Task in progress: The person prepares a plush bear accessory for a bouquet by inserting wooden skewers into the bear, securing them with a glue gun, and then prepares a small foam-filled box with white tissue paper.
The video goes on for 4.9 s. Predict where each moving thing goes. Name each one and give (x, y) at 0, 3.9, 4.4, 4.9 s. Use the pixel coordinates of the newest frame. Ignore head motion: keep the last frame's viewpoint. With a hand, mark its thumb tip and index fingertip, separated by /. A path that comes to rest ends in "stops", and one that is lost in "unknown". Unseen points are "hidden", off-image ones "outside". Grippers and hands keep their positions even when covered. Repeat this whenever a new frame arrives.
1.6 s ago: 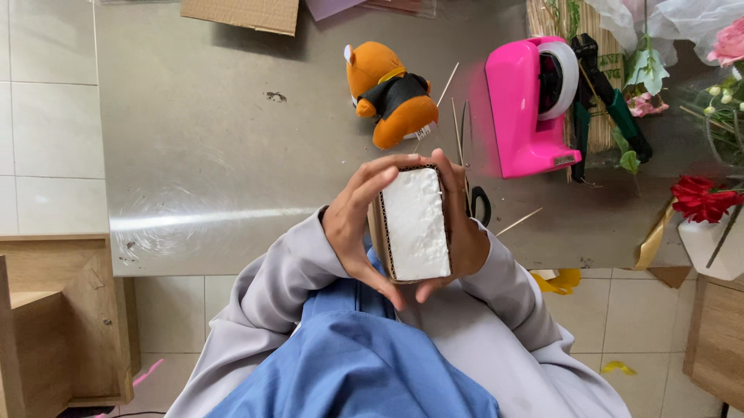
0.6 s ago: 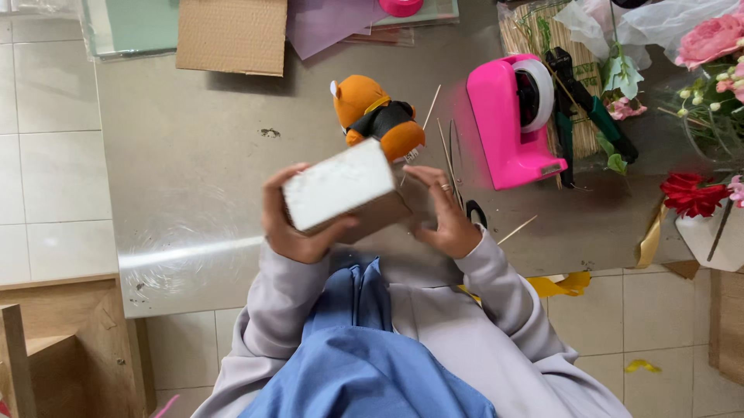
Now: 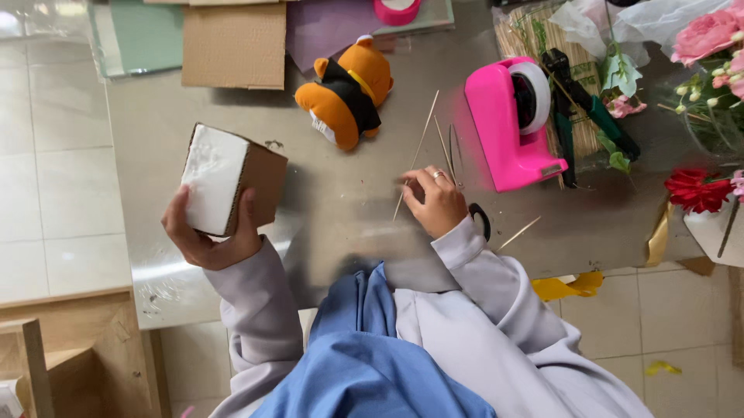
foam-filled cardboard box: (232, 182) (262, 201) stops
orange plush bear: (345, 95) (375, 135) (373, 129) (373, 129)
left hand: (255, 186)/(181, 193) (371, 180)/(346, 150) unknown

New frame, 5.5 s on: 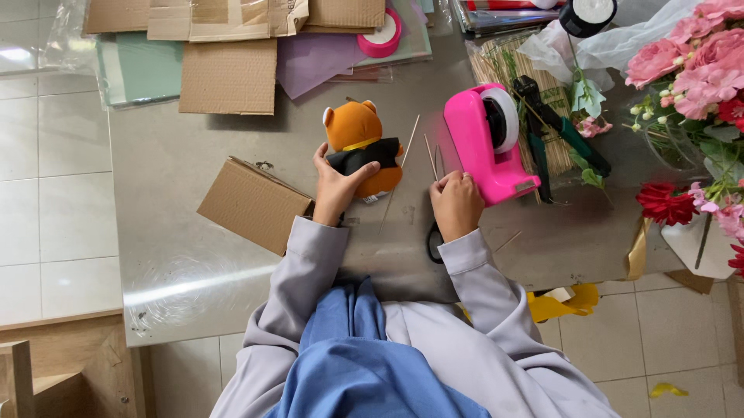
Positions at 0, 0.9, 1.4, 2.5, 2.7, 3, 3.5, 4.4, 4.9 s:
orange plush bear: (363, 151) (322, 147) (350, 158) (246, 157) (215, 163) (197, 170) (280, 153) (302, 153) (322, 154)
wooden skewer: (434, 166) (410, 218) (424, 229) (346, 202) (327, 196) (317, 184) (401, 171) (411, 171) (418, 180)
wooden skewer: (402, 165) (402, 165) (402, 165) (402, 165) (396, 178) (396, 171) (340, 225) (343, 234) (339, 239)
left hand: (380, 166)/(323, 146) (371, 214)/(249, 163) (395, 231)/(269, 174) (259, 178)/(232, 162) (230, 185)/(208, 172) (210, 189)/(199, 180) (280, 178)/(279, 160) (313, 192)/(283, 170) (340, 201)/(299, 172)
right hand: (439, 189)/(446, 191) (427, 253)/(434, 247) (425, 243)/(430, 236) (413, 170)/(431, 173) (399, 173)/(414, 172) (407, 171)/(414, 169) (396, 232)/(398, 230) (403, 235)/(404, 233) (394, 237)/(393, 232)

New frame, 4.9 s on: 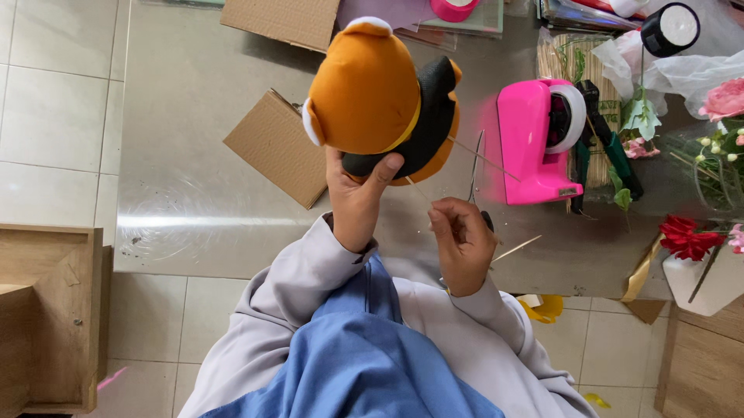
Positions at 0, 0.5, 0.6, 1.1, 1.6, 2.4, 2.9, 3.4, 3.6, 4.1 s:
orange plush bear: (386, 108) (404, 118) (407, 119) (380, 106) (387, 119) (382, 107) (382, 108) (379, 109) (365, 106) (335, 132)
wooden skewer: (485, 159) (497, 178) (503, 185) (466, 170) (472, 195) (470, 174) (469, 177) (469, 178) (465, 172) (430, 106)
wooden skewer: (428, 202) (436, 205) (439, 207) (436, 224) (440, 239) (439, 226) (429, 214) (428, 212) (438, 229) (427, 168)
left hand: (394, 163)/(356, 121) (417, 180)/(377, 133) (419, 181)/(379, 133) (391, 167)/(351, 125) (395, 183)/(359, 140) (403, 177)/(355, 121) (402, 178)/(355, 125) (401, 176)/(354, 125) (393, 172)/(342, 126) (383, 176)/(349, 154)
right hand: (438, 213)/(437, 208) (441, 214)/(437, 206) (440, 214)/(441, 207) (471, 193)/(474, 177) (469, 201)/(471, 188) (447, 220)/(476, 194) (421, 223)/(416, 206) (423, 223)/(420, 209) (461, 217)/(463, 198) (434, 206)/(452, 156)

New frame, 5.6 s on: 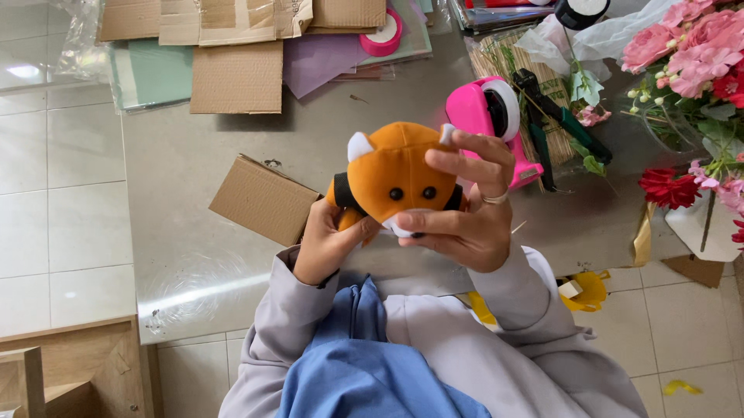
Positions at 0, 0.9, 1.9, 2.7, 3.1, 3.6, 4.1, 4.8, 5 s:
orange plush bear: (398, 186) (400, 192) (391, 179) (400, 191) (410, 203) (411, 144) (389, 135) (316, 119) (326, 121)
wooden skewer: hidden hidden hidden hidden hidden (398, 233) (390, 234) (382, 192) (381, 183)
wooden skewer: hidden hidden hidden hidden hidden (431, 226) (432, 230) (413, 153) (411, 149)
black-handled scissors: (446, 201) (446, 201) (446, 201) (446, 201) (446, 201) (446, 201) (446, 201) (452, 208) (467, 222)
left hand: (380, 223)/(377, 206) (381, 223)/(376, 212) (379, 215)/(372, 199) (391, 218)/(377, 195) (398, 218)/(380, 222) (400, 184)/(389, 167) (378, 184)/(368, 156) (332, 170)/(314, 152) (341, 161)/(316, 139)
right hand: (402, 248)/(402, 228) (406, 243)/(427, 242) (405, 226)/(414, 179) (413, 209)/(417, 203) (427, 215)/(435, 211) (423, 162)/(428, 169) (411, 192)/(421, 155) (457, 244)/(460, 219) (486, 261)/(492, 228)

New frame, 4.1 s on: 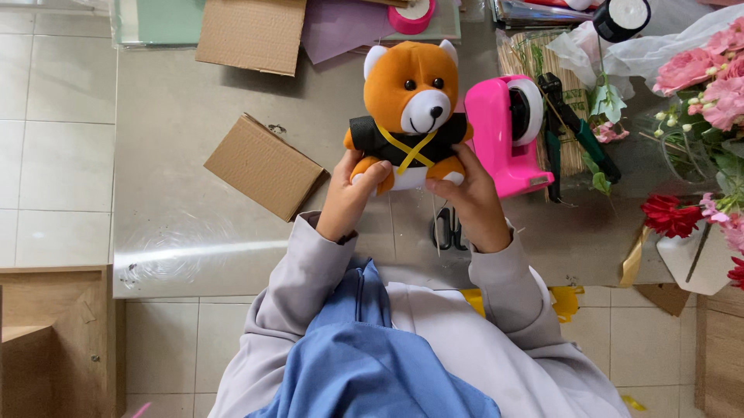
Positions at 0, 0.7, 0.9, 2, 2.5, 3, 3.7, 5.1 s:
orange plush bear: (408, 121) (332, 91) (344, 95) (359, 115) (365, 120) stops
wooden skewer: (393, 223) (389, 179) (391, 170) hidden hidden hidden hidden hidden
wooden skewer: (436, 225) (428, 144) (428, 139) (399, 180) (407, 183) (412, 186) (398, 180) (395, 177)
black-handled scissors: (448, 215) (450, 204) (463, 220) (398, 233) (400, 218) (401, 213) (406, 201) (409, 203)
left hand: (388, 170)/(380, 139) (342, 148)/(324, 127) (354, 140)/(330, 113) (355, 160)/(331, 132) (360, 169)/(334, 141) (361, 169)/(335, 141) (357, 168)/(342, 146) (355, 171)/(339, 146)
right hand: (423, 183)/(438, 146) (452, 243)/(460, 218) (480, 264)/(490, 232) (386, 283)/(394, 247) (389, 268)/(399, 240) (387, 259)/(401, 232) (401, 244)/(405, 236) (407, 245)/(411, 243)

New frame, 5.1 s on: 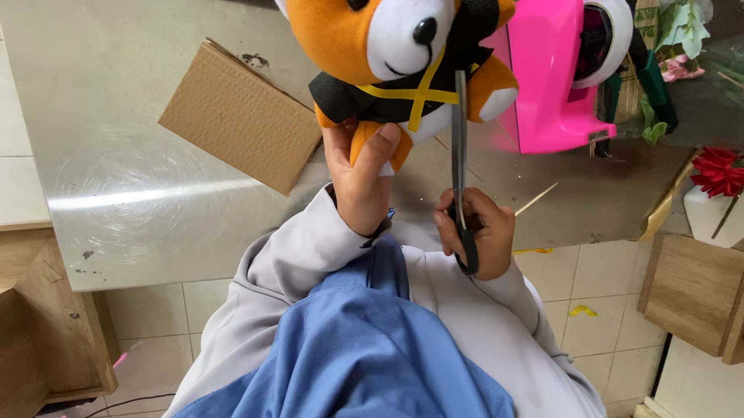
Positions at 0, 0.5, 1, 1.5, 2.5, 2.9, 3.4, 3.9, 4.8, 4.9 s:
orange plush bear: (407, 65) (401, 59) (419, 69) (428, 74) (436, 81) (439, 82) (440, 86) (432, 82) (388, 45) (383, 42)
wooden skewer: hidden hidden hidden (434, 186) (436, 192) (437, 191) (439, 195) (437, 197) (425, 208) (430, 218)
black-handled scissors: (460, 180) (454, 222) (460, 215) (466, 221) (468, 209) (468, 208) (467, 209) (463, 211) (493, 163) (496, 149)
left hand: (387, 136)/(361, 96) (383, 118)/(351, 77) (391, 127)/(364, 81) (396, 131)/(367, 77) (407, 138)/(366, 64) (409, 137)/(368, 61) (409, 141)/(368, 64) (402, 138)/(365, 65) (373, 71)/(372, 66) (369, 69)/(371, 66)
right hand: (440, 220)/(446, 218) (448, 287)/(447, 235) (445, 277)/(454, 230) (454, 279)/(458, 234) (448, 258)/(461, 228) (448, 255)/(463, 229) (447, 257)/(466, 231) (446, 256)/(466, 229) (464, 188)/(485, 174) (474, 175)/(510, 156)

